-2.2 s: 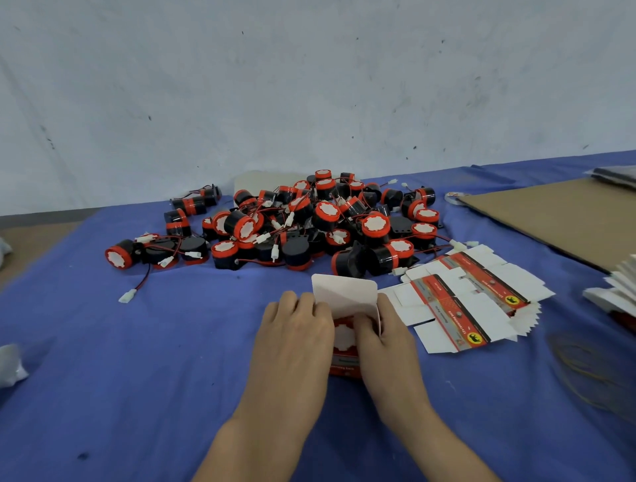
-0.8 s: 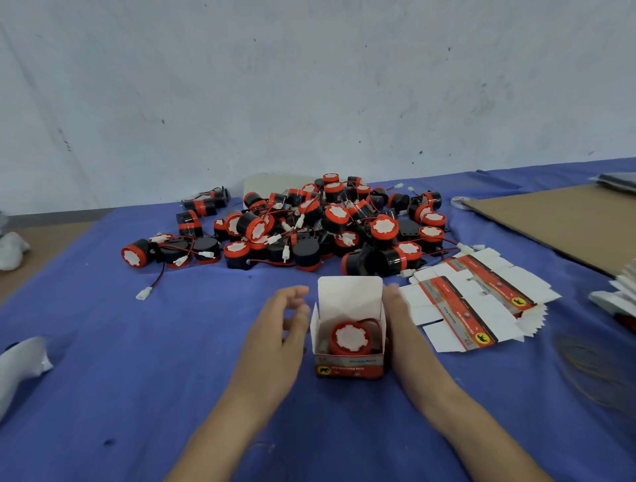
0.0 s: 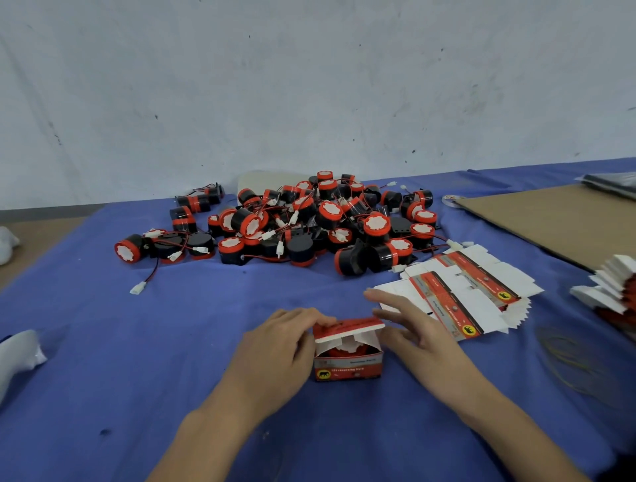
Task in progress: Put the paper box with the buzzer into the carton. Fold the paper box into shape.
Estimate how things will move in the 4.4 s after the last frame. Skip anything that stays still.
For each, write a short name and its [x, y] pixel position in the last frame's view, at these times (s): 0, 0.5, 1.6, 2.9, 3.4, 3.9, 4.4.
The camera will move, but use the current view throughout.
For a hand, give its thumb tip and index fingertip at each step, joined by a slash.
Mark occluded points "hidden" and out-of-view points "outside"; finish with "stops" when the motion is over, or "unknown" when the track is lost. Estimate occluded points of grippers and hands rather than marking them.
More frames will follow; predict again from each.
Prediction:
red and white paper box: [444, 304] [444, 304] [444, 304] hidden [438, 296] [443, 295] [419, 291]
left hand: [308, 327]/[336, 320] [341, 360]/[345, 331] [336, 366]/[348, 336] outside [354, 321]/[361, 316] [356, 313]/[354, 298] [363, 251]/[372, 258]
right hand: [379, 328]/[361, 303] [367, 357]/[351, 331] [372, 366]/[347, 335] [539, 299]/[525, 282] [421, 287]/[453, 256] [435, 306]/[453, 275] [421, 312]/[432, 251]

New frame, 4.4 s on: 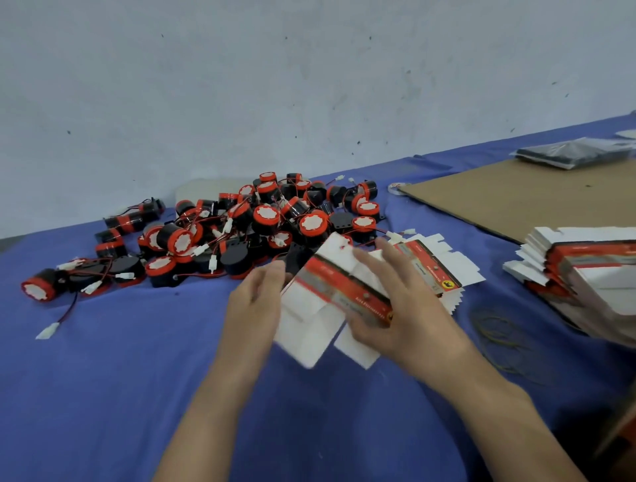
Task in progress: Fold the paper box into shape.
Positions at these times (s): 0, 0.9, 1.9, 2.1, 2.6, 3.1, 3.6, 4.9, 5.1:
red and white paper box: [338, 295] [289, 330] [289, 292] [316, 307] [292, 325] [290, 343] [304, 338] [279, 322] [276, 318]
left hand: [278, 259]/[293, 264] [326, 299]/[328, 266] [311, 297]/[280, 266] [303, 289]/[307, 274] [271, 285]/[317, 277] [283, 325]/[295, 301] [298, 302]/[311, 276] [284, 357]/[307, 334] [301, 346]/[317, 326]
right hand: [346, 315]/[351, 249] [313, 296]/[306, 263] [335, 285]/[320, 269] [324, 293]/[346, 232] [300, 309]/[294, 272] [278, 326]/[282, 274] [299, 335]/[299, 281] [314, 314]/[326, 268] [307, 323]/[298, 292]

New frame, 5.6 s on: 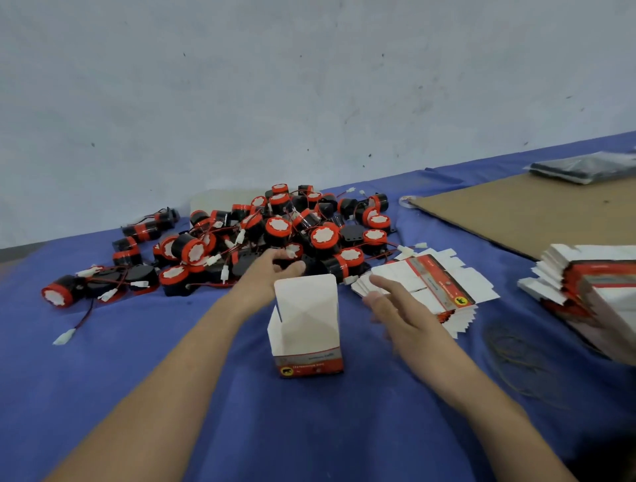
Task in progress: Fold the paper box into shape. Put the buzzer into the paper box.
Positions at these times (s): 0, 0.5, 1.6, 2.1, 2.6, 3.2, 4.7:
red and white paper box: [307, 340] [307, 340] [307, 340] [307, 340] [311, 341] [317, 332] [329, 341]
red and black buzzer: [301, 265] [215, 192] [386, 267] [335, 265] [300, 300] [313, 331] [326, 334]
left hand: [295, 265]/[289, 261] [224, 201]/[182, 167] [372, 321]/[377, 317] [301, 262]/[323, 256] [281, 279]/[274, 272] [290, 317]/[299, 309] [291, 361]/[324, 293]
right hand: [375, 290]/[363, 275] [393, 273]/[385, 248] [408, 239]/[408, 224] [318, 296]/[346, 245] [309, 349]/[313, 294] [299, 352]/[319, 318] [332, 317]/[333, 315]

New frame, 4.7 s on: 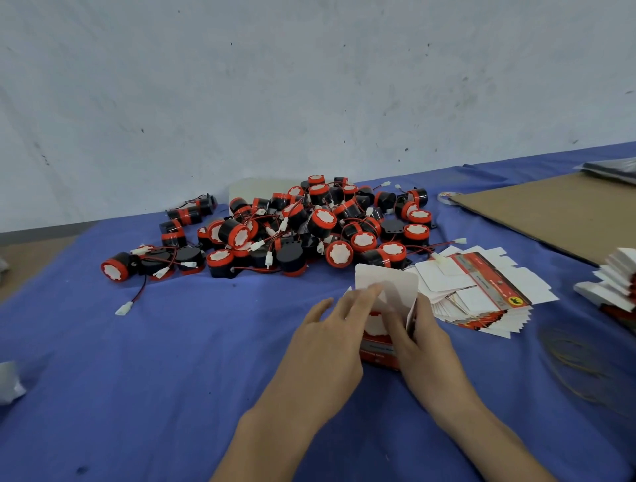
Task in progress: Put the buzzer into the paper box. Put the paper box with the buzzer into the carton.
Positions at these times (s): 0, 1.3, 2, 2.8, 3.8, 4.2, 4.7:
red and white paper box: [384, 330] [369, 338] [368, 345] [374, 323] hidden hidden hidden
left hand: [343, 346]/[380, 283] [353, 327]/[361, 321] [358, 333]/[363, 329] [349, 294]/[365, 299] outside [377, 343]/[380, 326] [371, 342]/[377, 326]
right hand: [385, 307]/[387, 306] [382, 350]/[371, 318] [384, 345]/[360, 318] [390, 292]/[366, 298] [566, 356]/[537, 346] [497, 299]/[522, 269] [460, 306]/[510, 264]

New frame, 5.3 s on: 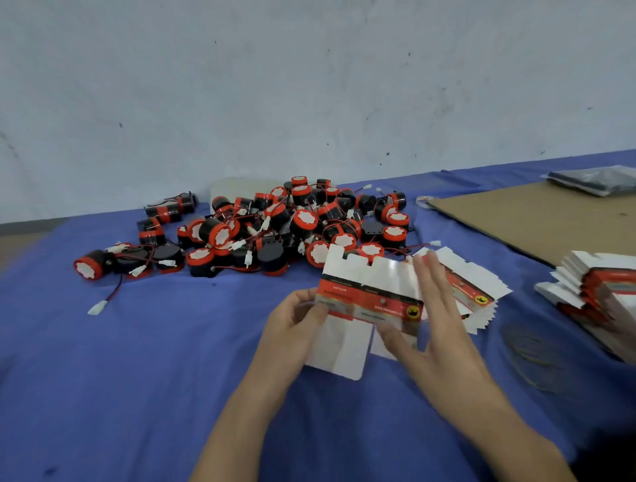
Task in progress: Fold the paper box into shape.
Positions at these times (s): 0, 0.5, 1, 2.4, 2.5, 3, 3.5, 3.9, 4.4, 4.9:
red and white paper box: [369, 303] [349, 306] [336, 309] [349, 335] [353, 335] [359, 333] [359, 329] [346, 315] [335, 312] [339, 309]
left hand: [327, 300]/[333, 293] [372, 305]/[376, 282] [280, 275]/[340, 280] [337, 286]/[344, 294] [333, 275]/[349, 276] [357, 304]/[355, 284] [345, 301]/[368, 305] [320, 290]/[324, 273] [361, 352]/[386, 309] [356, 343]/[390, 297]
right hand: [380, 325]/[414, 250] [370, 295]/[365, 270] [359, 291]/[364, 303] [348, 315]/[340, 274] [354, 314]/[333, 287] [348, 324]/[349, 273] [350, 326]/[355, 265] [346, 329]/[353, 264] [366, 345]/[362, 291] [354, 349]/[351, 307]

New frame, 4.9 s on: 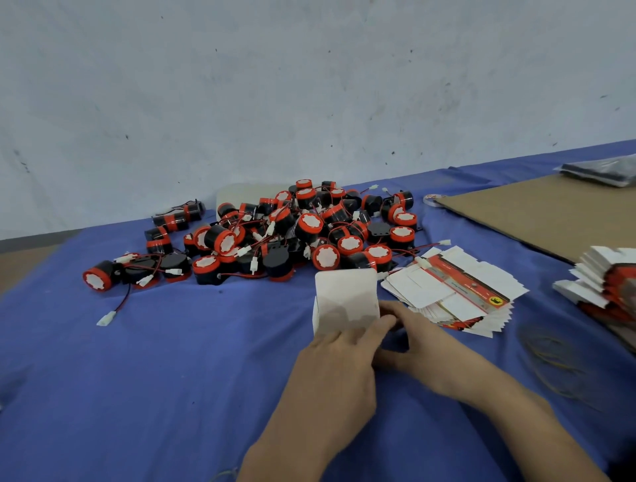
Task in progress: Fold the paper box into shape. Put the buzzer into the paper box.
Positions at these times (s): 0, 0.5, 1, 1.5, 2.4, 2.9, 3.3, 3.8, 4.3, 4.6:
red and white paper box: [347, 316] [369, 323] [369, 323] [369, 323] [369, 323] [369, 323] [369, 323] [370, 323] [364, 323] [365, 317]
red and black buzzer: [325, 256] [325, 254] [324, 253] [362, 280] [374, 280] [421, 242] [349, 266] [355, 290] [362, 321] [359, 320]
left hand: [365, 352]/[399, 303] [322, 255]/[308, 241] [327, 256]/[307, 247] [374, 296]/[375, 275] [338, 253]/[344, 257] [408, 256]/[401, 217] [335, 257]/[336, 239] [346, 272]/[338, 269] [328, 326]/[336, 331] [348, 315]/[352, 307]
right hand: [363, 357]/[359, 314] [398, 315]/[404, 268] [409, 274]/[422, 239] [355, 273]/[343, 235] [369, 294]/[374, 245] [443, 243]/[410, 232] [430, 277]/[435, 240] [367, 340]/[378, 292] [358, 329]/[374, 297] [369, 311]/[373, 301]

